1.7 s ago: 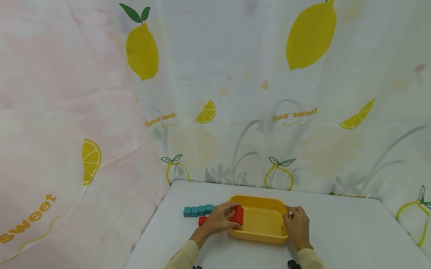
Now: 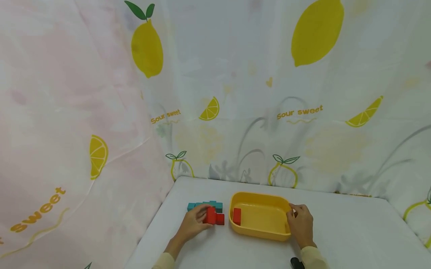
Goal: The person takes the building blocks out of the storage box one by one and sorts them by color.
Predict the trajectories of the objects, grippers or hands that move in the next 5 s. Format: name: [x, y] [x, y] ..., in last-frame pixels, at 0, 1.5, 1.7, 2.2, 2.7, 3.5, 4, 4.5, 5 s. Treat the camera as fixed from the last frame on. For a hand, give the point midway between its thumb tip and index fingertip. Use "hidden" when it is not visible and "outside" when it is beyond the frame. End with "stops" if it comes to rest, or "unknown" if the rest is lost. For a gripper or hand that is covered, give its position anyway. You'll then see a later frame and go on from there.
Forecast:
red rectangular block: [211, 216] [196, 216] [196, 216] [198, 218] stops
left hand: [208, 216] [194, 218] [194, 218] [196, 219] [196, 222] [195, 224] [194, 221] [202, 214] [218, 210]

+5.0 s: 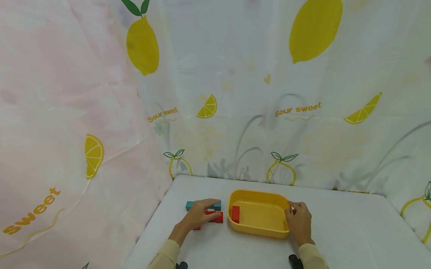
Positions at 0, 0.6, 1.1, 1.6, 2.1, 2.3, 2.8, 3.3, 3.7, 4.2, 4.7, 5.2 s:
red rectangular block: [235, 214] [235, 214] [235, 214] [235, 214] [237, 215] [237, 215] [241, 216] [248, 217] stops
left hand: [217, 209] [231, 211] [235, 213] [239, 216] [238, 218] [234, 217] [237, 220] [248, 220] stops

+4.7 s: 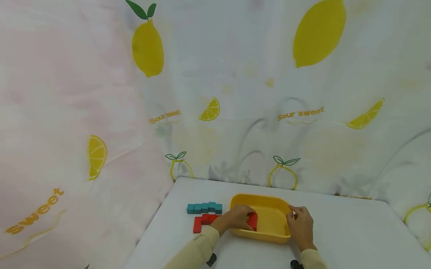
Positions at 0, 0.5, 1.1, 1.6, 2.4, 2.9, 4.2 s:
red rectangular block: [253, 221] [253, 220] [246, 216] [235, 211] [220, 209] [209, 211] [188, 218]
left hand: [252, 224] [252, 223] [246, 219] [235, 213] [220, 210] [209, 213] [188, 219]

